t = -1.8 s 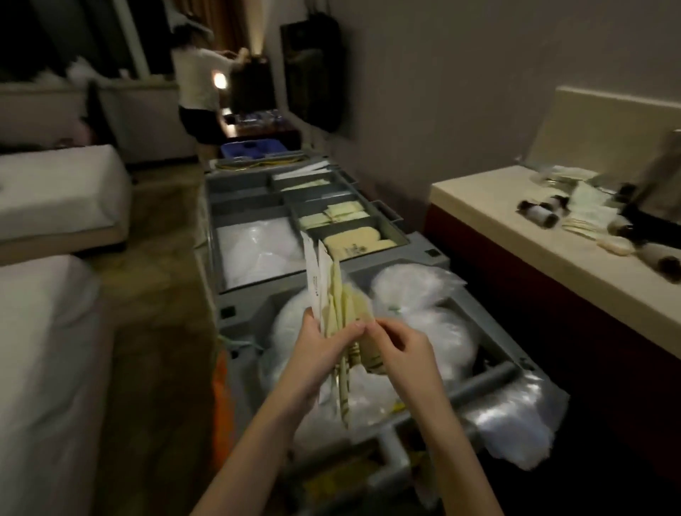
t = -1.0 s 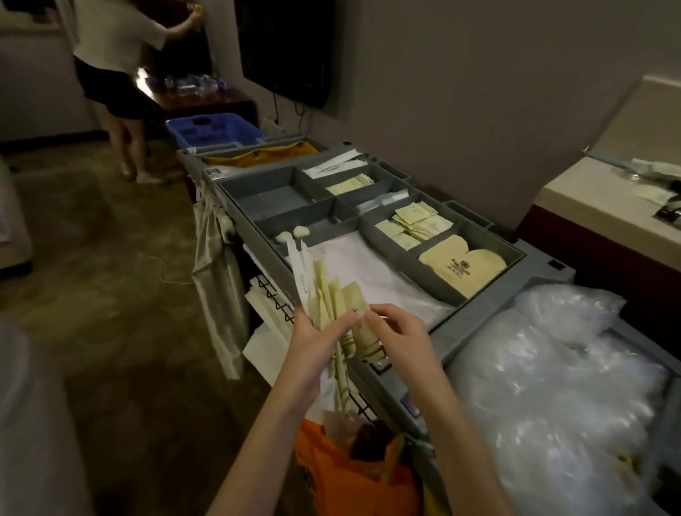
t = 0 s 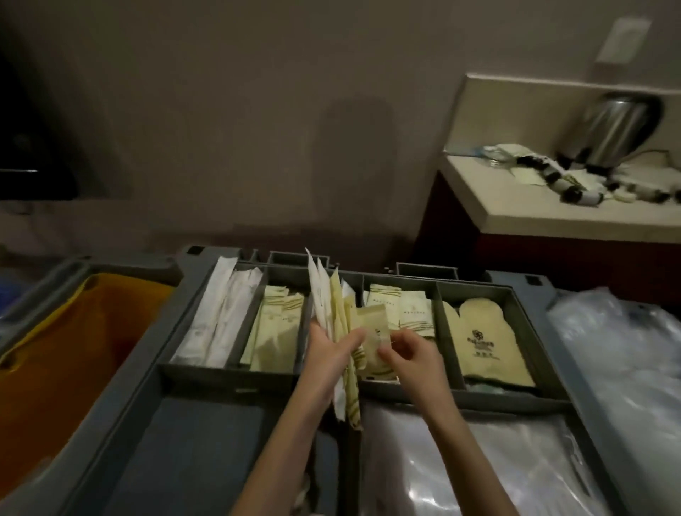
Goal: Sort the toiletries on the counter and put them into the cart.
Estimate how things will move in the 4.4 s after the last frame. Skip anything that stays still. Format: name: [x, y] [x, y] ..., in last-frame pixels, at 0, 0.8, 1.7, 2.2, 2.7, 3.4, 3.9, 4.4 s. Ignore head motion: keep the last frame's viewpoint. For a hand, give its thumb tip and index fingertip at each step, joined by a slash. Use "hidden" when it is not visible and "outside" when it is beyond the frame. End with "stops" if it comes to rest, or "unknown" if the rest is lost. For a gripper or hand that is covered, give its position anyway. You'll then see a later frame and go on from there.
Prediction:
long white packet: [315, 293] [322, 297] [341, 289] [339, 293] [336, 296] [165, 287] [186, 283] [199, 268]
long white packet: [326, 303] [331, 302] [356, 286] [356, 284] [354, 286] [189, 276] [201, 278] [219, 261]
long yellow striped packet: [349, 325] [350, 325] [377, 316] [381, 323] [381, 328] [272, 323] hidden hidden
long yellow striped packet: [339, 319] [342, 321] [373, 377] [378, 388] [369, 361] [224, 330] [263, 315] [261, 333]
small yellow sachet: [373, 338] [381, 362] [389, 366] stops
small yellow sachet: hidden hidden [425, 343] [415, 361] [415, 367] stops
small yellow sachet: hidden hidden hidden hidden hidden [198, 326] [221, 320] [237, 310]
left hand: [364, 328]/[337, 310] [361, 331]/[352, 317] [377, 322]/[367, 310] [380, 329]/[369, 314] [377, 326]/[369, 315] [220, 316]/[214, 307] [233, 308]/[238, 305] [244, 299]/[246, 292]
right hand: [378, 345]/[375, 337] [391, 364]/[400, 360] [434, 334]/[439, 330] [431, 346]/[434, 344] [383, 331]/[389, 320] [280, 318]/[285, 307] [268, 310]/[280, 293] [256, 296]/[255, 293]

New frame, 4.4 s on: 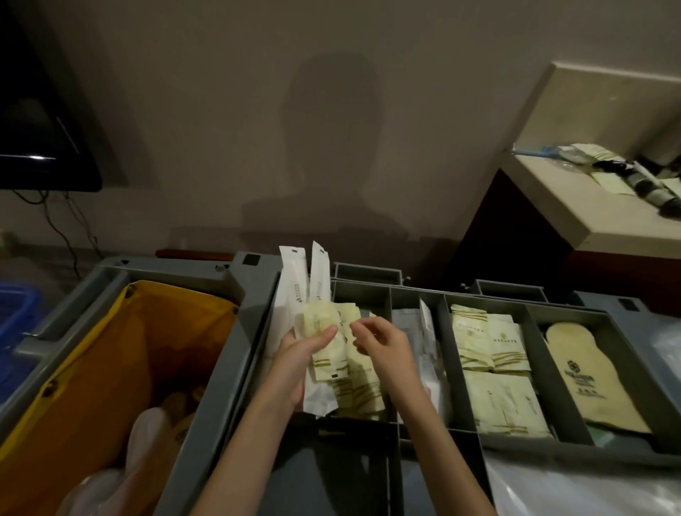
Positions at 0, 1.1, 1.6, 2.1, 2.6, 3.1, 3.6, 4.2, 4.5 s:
long white packet: [296, 298] [439, 310] [398, 309] [288, 321] [301, 315] [292, 328] stops
long white packet: [319, 289] [470, 331] [426, 335] [310, 338] [316, 338] [312, 332] stops
small yellow sachet: [326, 340] [501, 337] [507, 343] stops
small dark bottle with white label: outside outside outside outside outside outside outside outside [670, 197]
small dark bottle with white label: [654, 195] [654, 195] [654, 195] [654, 195] [654, 195] [654, 195] [654, 195] [654, 195] [669, 192]
left hand: [340, 331]/[332, 318] [492, 330]/[475, 323] [440, 331]/[425, 318] [293, 323]/[283, 311] [300, 323]/[307, 305] [493, 281]/[488, 252] outside outside/[666, 187] [680, 182]/[654, 181]
right hand: [350, 326]/[347, 323] [515, 332]/[516, 325] [434, 316]/[433, 308] [312, 313]/[322, 297] [319, 313]/[320, 303] [520, 294]/[529, 271] outside outside [680, 215]/[674, 198]

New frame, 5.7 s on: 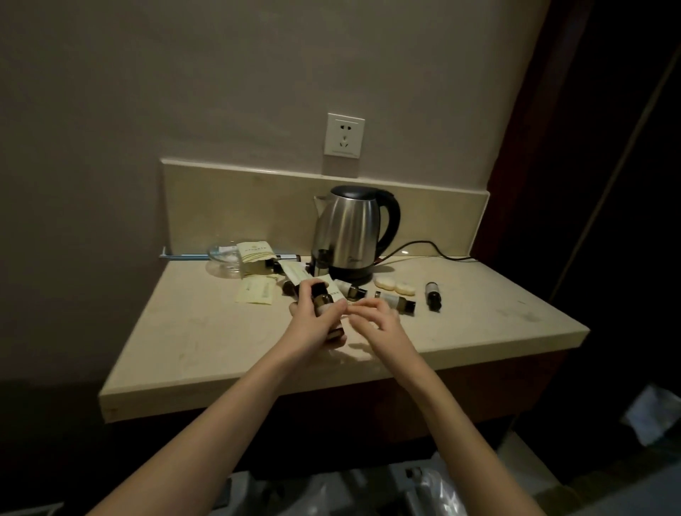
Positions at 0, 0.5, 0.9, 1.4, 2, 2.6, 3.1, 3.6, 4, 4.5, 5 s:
small dark bottle with white label: [319, 314] [322, 312] [322, 313] [319, 328] outside hidden hidden hidden hidden hidden hidden
small dark bottle with white label: [329, 317] [328, 314] [326, 314] [326, 329] outside hidden hidden hidden hidden hidden hidden
small dark bottle with pale label: [397, 303] [394, 302] [408, 298] [396, 316] outside hidden hidden hidden hidden hidden hidden
small dark bottle with white label: [433, 296] [433, 288] [432, 292] [415, 305] outside hidden hidden hidden hidden hidden hidden
left hand: [351, 299]/[330, 282] [343, 306]/[335, 284] [345, 307]/[334, 284] [341, 325]/[338, 296] outside unknown
right hand: [348, 313]/[339, 304] [396, 304]/[405, 291] [410, 302]/[413, 296] [403, 322]/[406, 306] outside unknown

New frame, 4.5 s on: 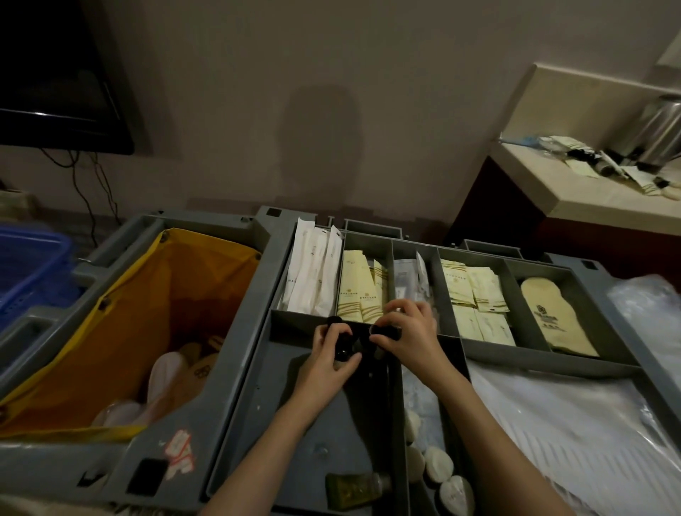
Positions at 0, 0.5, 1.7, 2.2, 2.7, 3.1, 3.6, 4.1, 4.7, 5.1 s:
small dark bottle with white label: [343, 350] [338, 351] [324, 339] [330, 335] [335, 337] hidden hidden hidden hidden hidden
small dark bottle with white label: [353, 348] [348, 339] [336, 336] [340, 334] hidden hidden hidden hidden hidden hidden
small dark bottle with pale label: [364, 343] [364, 343] [348, 338] [349, 339] [352, 342] hidden hidden hidden hidden hidden
small dark bottle with white label: [383, 339] [379, 337] [365, 335] [366, 336] [367, 339] hidden hidden hidden hidden hidden
left hand: [360, 353]/[356, 335] [355, 355]/[341, 319] [338, 337]/[340, 317] [340, 327]/[338, 312] [344, 335]/[338, 308] [378, 309]/[375, 278] [518, 276]/[518, 247] [657, 211]/[654, 188] [643, 183]/[635, 167] [642, 167]/[629, 150]
right hand: [371, 333]/[375, 319] [369, 332]/[370, 316] [353, 332]/[350, 315] [354, 334]/[350, 317] [356, 337]/[353, 309] [401, 324]/[402, 293] [536, 290]/[542, 263] [669, 226]/[671, 208] [635, 184]/[644, 171] [631, 188]/[636, 165]

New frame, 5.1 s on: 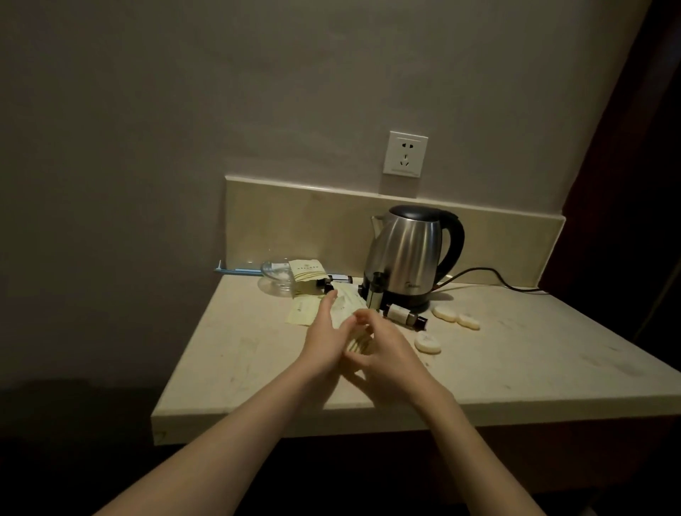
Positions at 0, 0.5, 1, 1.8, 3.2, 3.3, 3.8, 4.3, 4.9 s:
small yellow sachet: [359, 335] [311, 328] [289, 324] [277, 331] hidden hidden hidden hidden hidden
small yellow sachet: [349, 299] [349, 295] [276, 294] [271, 312] hidden hidden hidden hidden hidden
small yellow sachet: [308, 270] [308, 270] [308, 270] [308, 270] [301, 296] [307, 294] [154, 421] outside outside
left hand: [351, 314]/[337, 285] [299, 299]/[305, 290] [273, 292]/[267, 285] [268, 288]/[273, 291] [277, 261]/[292, 286] [307, 276]/[304, 282] [138, 421]/[159, 372] outside unknown
right hand: [340, 350]/[350, 309] [360, 306]/[356, 288] [302, 329]/[292, 306] [309, 312]/[299, 308] [309, 305]/[297, 291] [313, 310]/[301, 297] [150, 450]/[175, 386] outside outside

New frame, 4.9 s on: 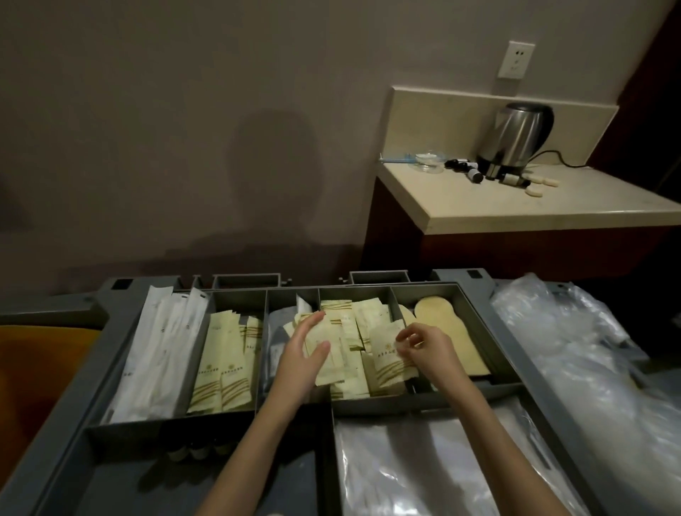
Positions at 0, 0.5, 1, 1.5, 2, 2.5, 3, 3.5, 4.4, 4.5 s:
small yellow sachet: hidden hidden hidden hidden hidden hidden [311, 346] [337, 352] [387, 367] [386, 368]
small yellow sachet: hidden hidden hidden [348, 315] [347, 310] [349, 319] [352, 356] [352, 367] stops
small yellow sachet: [325, 351] [324, 350] [363, 347] [377, 320] [372, 317] [374, 311] stops
small yellow sachet: [390, 353] [381, 371] [386, 373] [386, 373] [386, 373] [386, 373] [386, 373] [386, 373] hidden hidden
left hand: [328, 341]/[326, 309] [328, 339]/[324, 309] [369, 346]/[343, 305] [338, 338]/[328, 305] [338, 338]/[325, 306] [348, 339]/[330, 304] [306, 341]/[290, 304] [338, 347]/[322, 310] [374, 376]/[376, 338] [375, 374]/[379, 339]
right hand: [397, 345]/[394, 337] [390, 366]/[389, 360] [375, 339]/[379, 319] [388, 309]/[392, 297] [381, 301]/[376, 300] [351, 323]/[345, 311] [366, 343]/[360, 330] [365, 329]/[358, 321] [398, 348]/[393, 333] [397, 349]/[391, 331]

